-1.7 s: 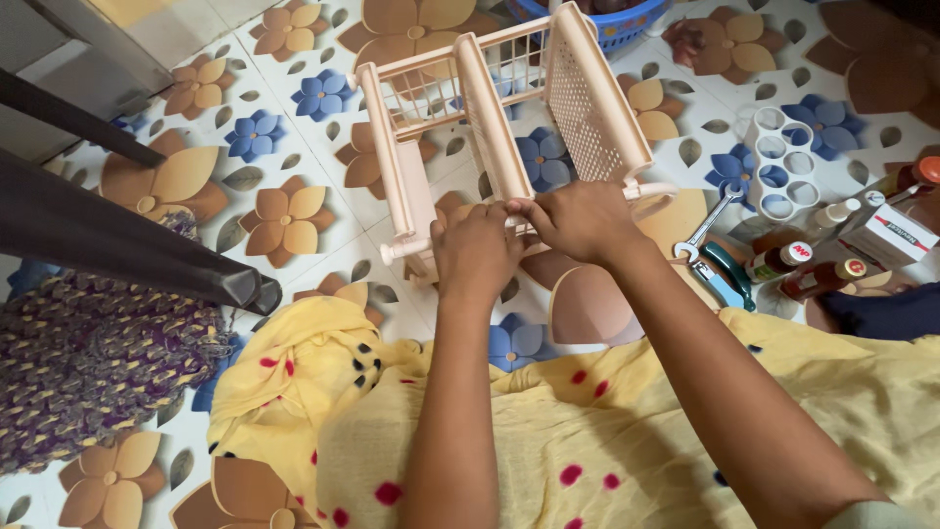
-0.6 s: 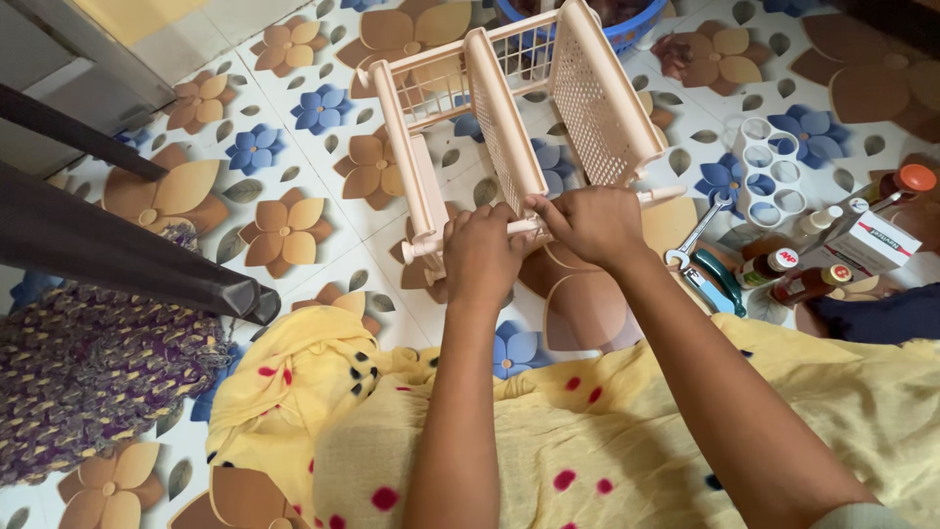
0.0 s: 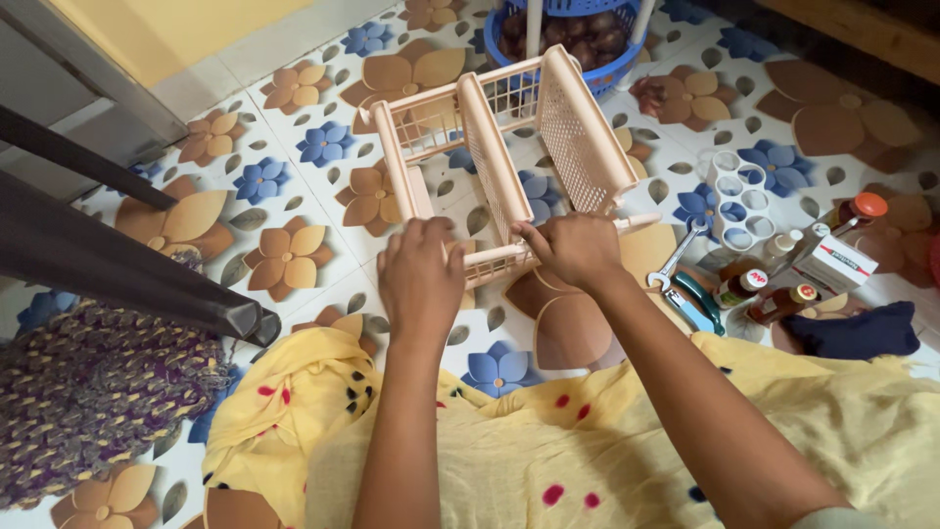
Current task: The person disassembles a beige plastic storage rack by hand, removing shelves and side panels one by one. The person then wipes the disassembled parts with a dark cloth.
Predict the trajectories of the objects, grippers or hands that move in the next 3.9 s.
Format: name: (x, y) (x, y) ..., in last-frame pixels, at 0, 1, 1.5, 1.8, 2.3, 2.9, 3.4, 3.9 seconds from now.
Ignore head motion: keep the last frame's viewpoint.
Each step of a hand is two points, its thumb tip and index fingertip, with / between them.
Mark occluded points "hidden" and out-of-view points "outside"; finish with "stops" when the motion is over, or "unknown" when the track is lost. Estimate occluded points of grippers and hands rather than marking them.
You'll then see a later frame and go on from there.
beige plastic three-shelf rack: (496, 162) (510, 157) (514, 155) (521, 154) (530, 155) (535, 143) (534, 140) (535, 150)
beige arched lattice side panel: (526, 256) (558, 243) (560, 241) (564, 242) (573, 244) (575, 238) stops
left hand: (462, 250)/(446, 232) (435, 234)/(434, 241) (430, 238)/(448, 278) (431, 246)/(435, 258) (431, 247)/(434, 255) (444, 252)/(450, 276) (444, 246)/(446, 271) (447, 234)/(452, 257)
right hand: (519, 229)/(550, 249) (440, 268)/(479, 262) (445, 251)/(477, 262) (444, 248)/(464, 259) (446, 242)/(487, 265) (460, 236)/(498, 267) (501, 258)/(511, 240) (646, 233)/(703, 203)

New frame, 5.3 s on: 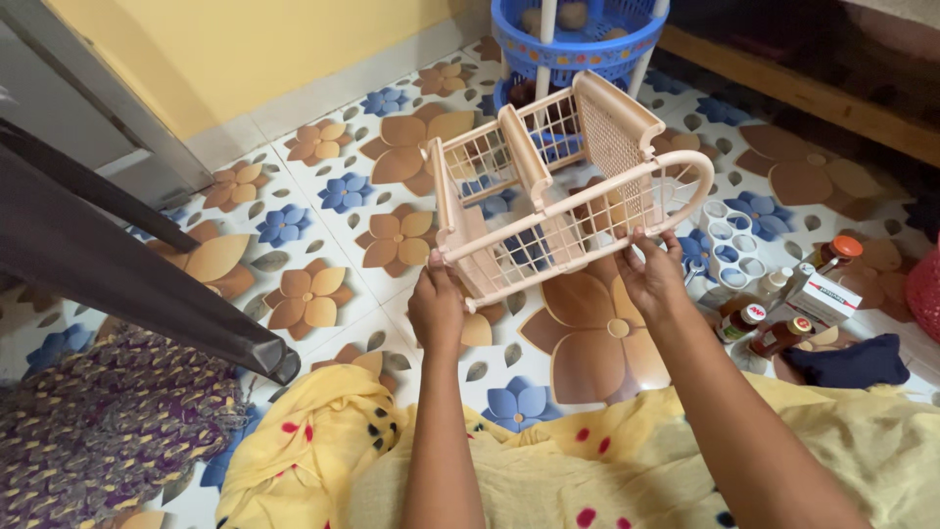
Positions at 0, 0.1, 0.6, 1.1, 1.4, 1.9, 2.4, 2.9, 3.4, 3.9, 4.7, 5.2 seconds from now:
beige plastic three-shelf rack: (532, 179) (531, 178) (530, 183) (538, 185) (557, 191) (559, 200) (549, 217) (551, 217) stops
beige arched lattice side panel: (570, 232) (570, 228) (551, 193) (542, 169) (538, 167) (567, 259) (570, 293) (582, 290) (583, 293) (583, 293) stops
left hand: (436, 252)/(457, 277) (433, 250)/(454, 274) (421, 264)/(438, 282) (435, 277)/(400, 272) (466, 292)/(430, 251) (427, 262)/(408, 245) (467, 276)/(458, 282) (485, 285)/(476, 292) (486, 281)/(481, 294) (485, 278)/(477, 300) (479, 274)/(470, 299) (475, 275)/(466, 299)
right hand: (635, 232)/(660, 227) (639, 231)/(665, 226) (641, 195)/(674, 191) (631, 124)/(668, 104) (589, 108)/(623, 65) (521, 234)/(512, 209) (506, 300)/(503, 273) (496, 293)/(517, 291) (493, 289)/(511, 300) (495, 287)/(503, 295) (490, 284)/(503, 297) (487, 285)/(505, 299)

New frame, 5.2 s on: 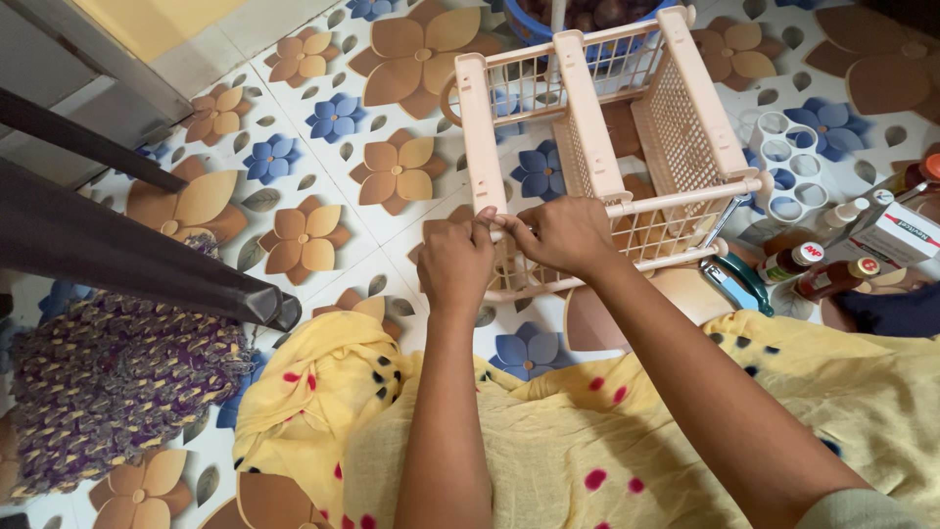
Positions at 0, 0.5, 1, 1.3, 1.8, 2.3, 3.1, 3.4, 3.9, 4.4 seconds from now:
beige arched lattice side panel: (611, 238) (610, 243) (588, 248) (576, 248) (580, 250) (582, 252) (580, 252) (580, 254) (576, 256) (576, 261)
left hand: (487, 212)/(478, 239) (482, 201)/(475, 228) (486, 199)/(480, 219) (486, 211)/(472, 222) (492, 209)/(469, 216) (582, 220)/(554, 218) (572, 217)/(559, 226) (570, 214)/(555, 231) (563, 218)/(552, 232) (559, 213)/(548, 240)
right hand: (501, 223)/(523, 238) (493, 215)/(528, 246) (551, 226)/(546, 217) (590, 226)/(612, 200) (591, 215)/(625, 228) (596, 219)/(615, 219) (593, 220)/(611, 210) (588, 217)/(611, 210) (591, 221)/(615, 228) (585, 219)/(624, 240)

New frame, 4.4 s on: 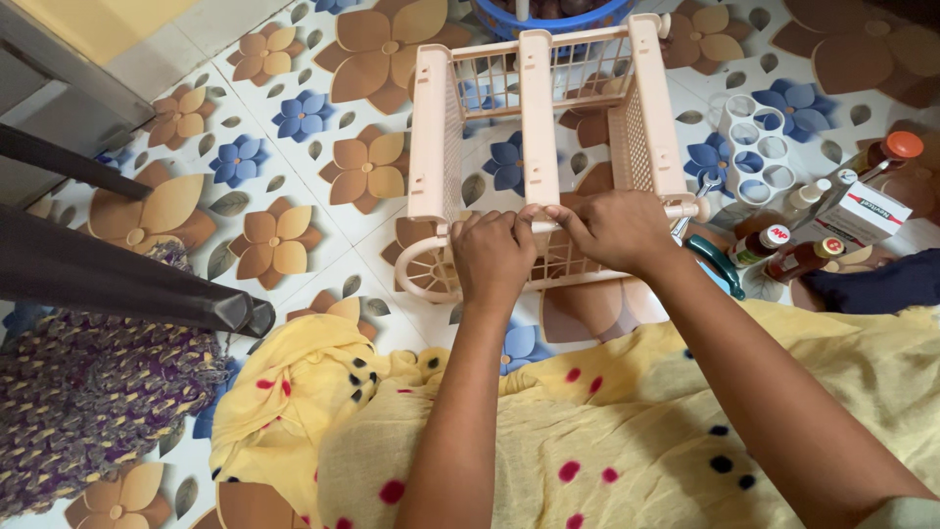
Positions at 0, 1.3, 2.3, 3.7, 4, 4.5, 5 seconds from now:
beige plastic three-shelf rack: (538, 132) (532, 133) (522, 145) (514, 122) (510, 123) stops
beige arched lattice side panel: (546, 254) (543, 250) (519, 265) (495, 277) (498, 270) (475, 274) (420, 280)
left hand: (526, 207)/(517, 234) (546, 206)/(524, 216) (624, 248)/(585, 256) (589, 222)/(566, 256) (592, 224)/(565, 252) (579, 223)/(540, 254) (443, 235)/(416, 237)
right hand: (552, 212)/(593, 231) (662, 219)/(691, 180) (647, 249)/(664, 258) (614, 278)/(626, 276) (602, 275)/(629, 263) (581, 276)/(600, 276) (538, 264)/(531, 295)

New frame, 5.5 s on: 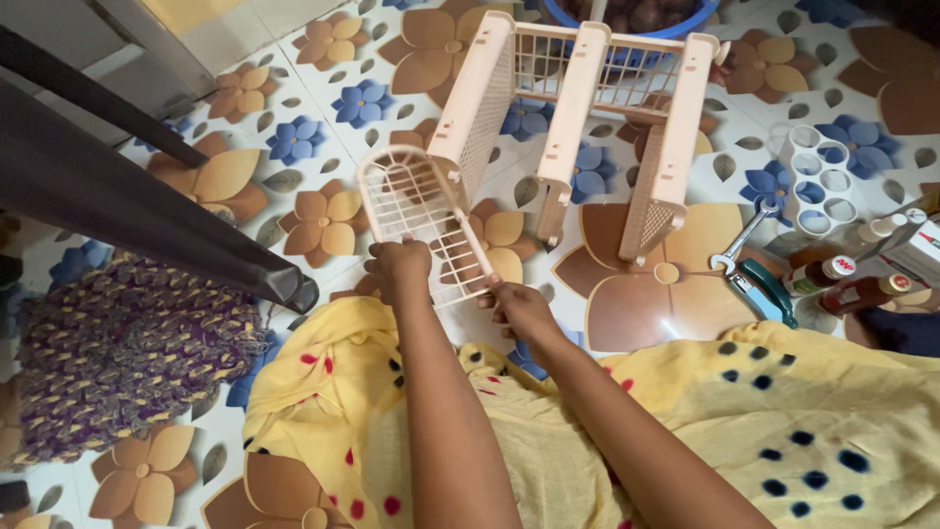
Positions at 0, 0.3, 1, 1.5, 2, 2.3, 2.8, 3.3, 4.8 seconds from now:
beige plastic three-shelf rack: (573, 121) (573, 121) (573, 121) (603, 107) (615, 120) (610, 123) (613, 117) (634, 106) (635, 149)
left hand: (413, 241)/(385, 257) (415, 244)/(385, 254) (440, 203)/(401, 183) (522, 187)/(483, 154) (497, 170)/(491, 170) (505, 173)/(500, 177) (498, 176)/(499, 166) (491, 191)/(488, 177) (490, 191)/(480, 171)
right hand: (493, 276)/(487, 309) (494, 270)/(493, 261) (513, 291)/(508, 265) (518, 292)/(517, 267) (686, 230)/(702, 204) (725, 151)/(754, 133) (719, 188)/(727, 165) (707, 230)/(758, 166) (706, 133)/(673, 110)

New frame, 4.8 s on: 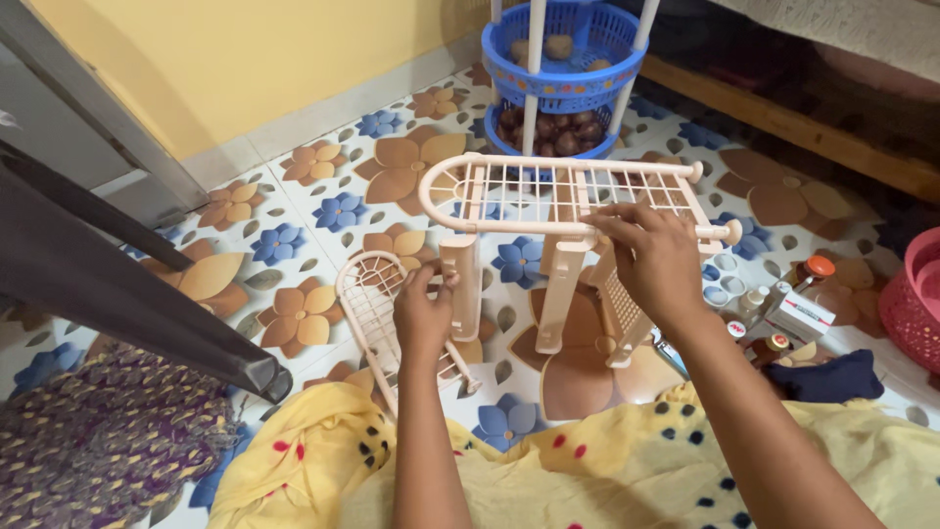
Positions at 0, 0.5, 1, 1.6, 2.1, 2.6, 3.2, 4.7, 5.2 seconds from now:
beige plastic three-shelf rack: (570, 250) (583, 245) (608, 236) (611, 232) (618, 233) (627, 233) (635, 229) (640, 224) (647, 222)
left hand: (454, 283)/(446, 266) (483, 255)/(477, 254) (513, 255)/(508, 254) (521, 262)/(514, 266) (508, 252)/(491, 264) (511, 261)/(502, 257) (522, 294)/(510, 270) (544, 284)/(528, 265) (550, 277)/(534, 275)
right hand: (617, 239)/(591, 222) (625, 261)/(614, 228) (566, 260)/(562, 223) (548, 258)/(548, 236) (529, 276)/(550, 261) (526, 285)/(553, 277) (535, 299)/(560, 287) (561, 293)/(565, 282) (554, 303)/(571, 284)

